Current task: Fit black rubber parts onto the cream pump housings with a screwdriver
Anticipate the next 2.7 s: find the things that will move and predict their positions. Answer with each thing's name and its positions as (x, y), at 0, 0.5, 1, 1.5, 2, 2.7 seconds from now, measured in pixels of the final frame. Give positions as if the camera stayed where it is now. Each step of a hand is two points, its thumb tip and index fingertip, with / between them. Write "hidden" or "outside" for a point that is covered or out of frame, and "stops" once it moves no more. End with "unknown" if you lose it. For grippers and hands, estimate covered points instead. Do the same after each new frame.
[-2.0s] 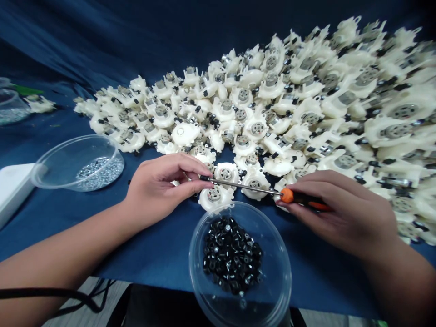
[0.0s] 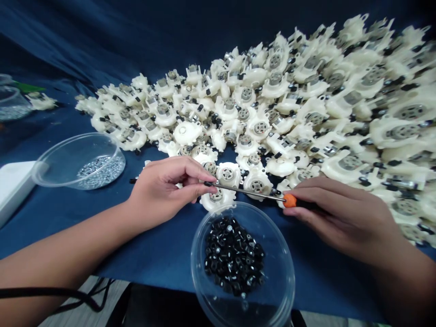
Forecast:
screwdriver with orange and black handle: (283, 200) (284, 198) (293, 184) (300, 180) (281, 171) (356, 292)
small black rubber part: (208, 183) (208, 179) (204, 173) (208, 174) (205, 175) (214, 201)
left hand: (217, 189)/(213, 187) (215, 187)/(210, 178) (209, 178)/(207, 176) (207, 179)/(211, 174) (201, 179)/(206, 174) (207, 192)/(217, 198)
right hand: (288, 206)/(284, 204) (285, 203)/(285, 198) (294, 190)/(294, 186) (296, 184)/(298, 181) (281, 180)/(276, 165) (370, 309)/(345, 275)

